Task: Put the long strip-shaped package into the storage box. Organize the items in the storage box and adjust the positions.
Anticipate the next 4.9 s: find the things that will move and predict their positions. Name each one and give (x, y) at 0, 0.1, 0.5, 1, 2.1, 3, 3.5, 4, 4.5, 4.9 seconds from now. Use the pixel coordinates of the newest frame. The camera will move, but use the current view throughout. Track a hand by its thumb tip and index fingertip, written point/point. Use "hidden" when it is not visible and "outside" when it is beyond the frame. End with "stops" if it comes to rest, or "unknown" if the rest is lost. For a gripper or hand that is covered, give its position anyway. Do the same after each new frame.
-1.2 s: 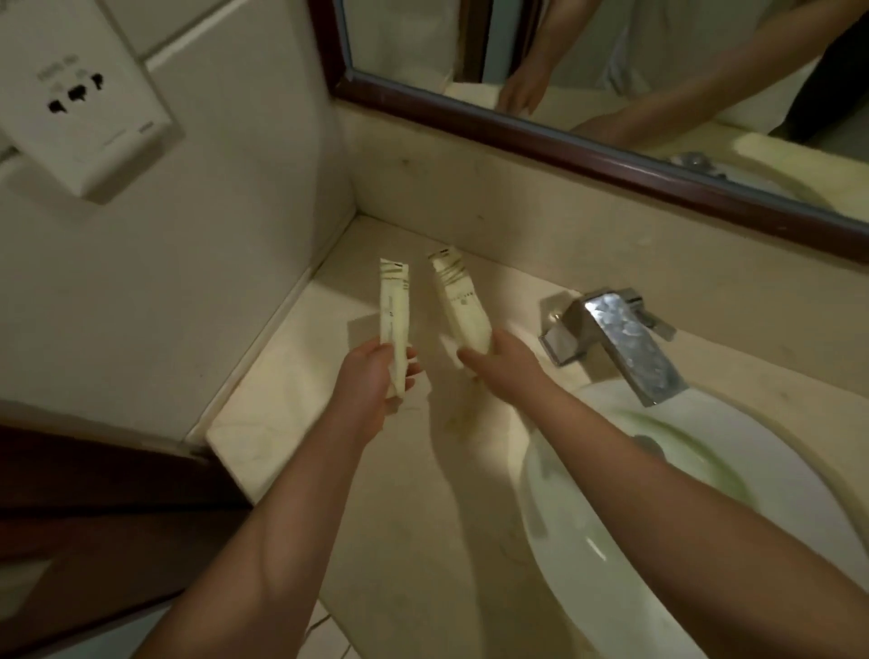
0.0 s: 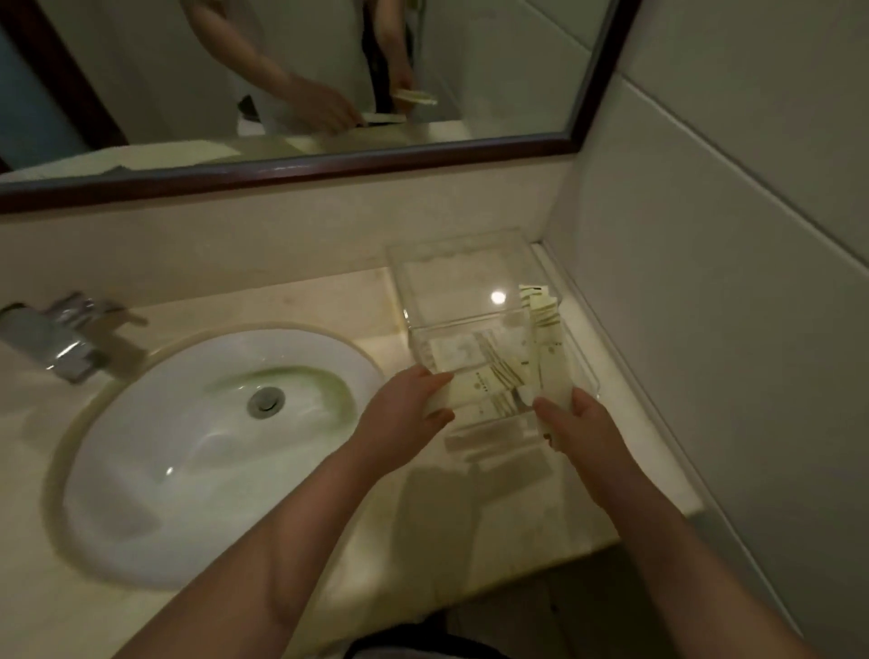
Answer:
long cream strip package: (475, 385) (504, 374) (531, 383) (512, 400) hidden hidden hidden hidden hidden hidden
long cream strip package: (551, 367) (583, 352) (607, 332) (525, 333) (520, 321) (548, 373) (528, 385) (526, 392) (526, 390) (532, 380)
long cream strip package: (540, 351) (570, 340) (588, 330) (537, 337) (521, 389) hidden hidden hidden hidden hidden
left hand: (454, 406)/(452, 364) (481, 392)/(482, 355) (510, 403)/(510, 365) (517, 351)/(526, 343) (495, 353)/(493, 300) (520, 403)/(522, 369) (489, 401)/(468, 372) (485, 408)/(486, 389) (484, 409)/(485, 391) (466, 388)/(461, 378)
right hand: (537, 399)/(534, 388) (568, 389)/(563, 379) (592, 370)/(585, 359) (546, 372)/(531, 371) (495, 391)/(483, 399) (571, 379)/(574, 354) (537, 397)/(535, 374) (547, 394)/(528, 378) (541, 389)/(529, 375) (580, 375)/(580, 368)

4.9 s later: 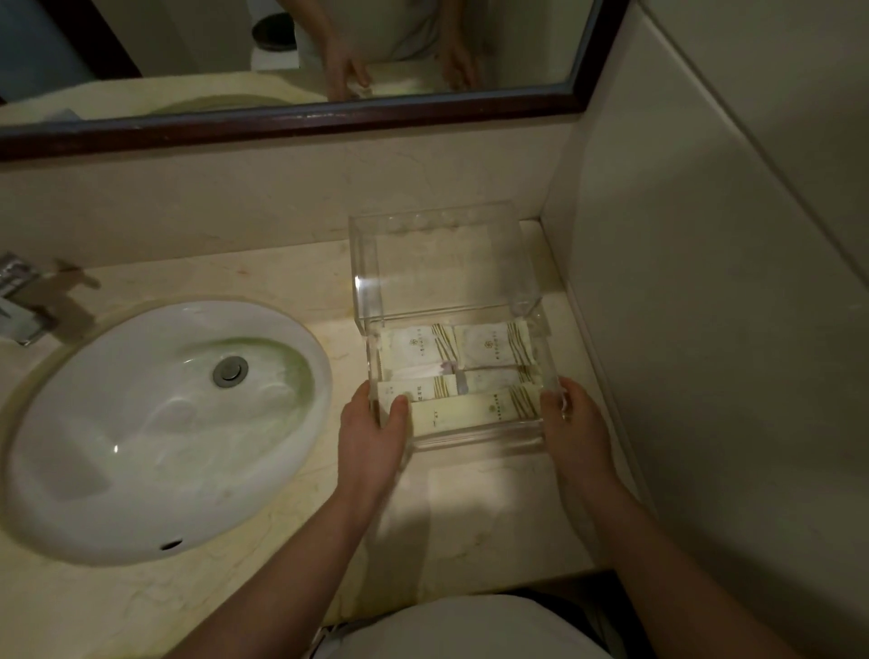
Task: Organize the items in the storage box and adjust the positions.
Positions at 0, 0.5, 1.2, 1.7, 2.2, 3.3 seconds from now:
clear storage box drawer tray: (462, 380) (459, 370) (448, 330) (446, 304) (442, 294) (441, 274)
left hand: (402, 398)/(400, 385) (400, 391)/(394, 370) (403, 359)/(390, 336) (398, 328)/(351, 329) (398, 319)/(359, 323) (406, 320)/(367, 309)
right hand: (545, 391)/(552, 380) (544, 381)/(545, 366) (506, 336)/(526, 331) (491, 310)/(534, 310) (493, 306)/(538, 304) (490, 310)/(533, 297)

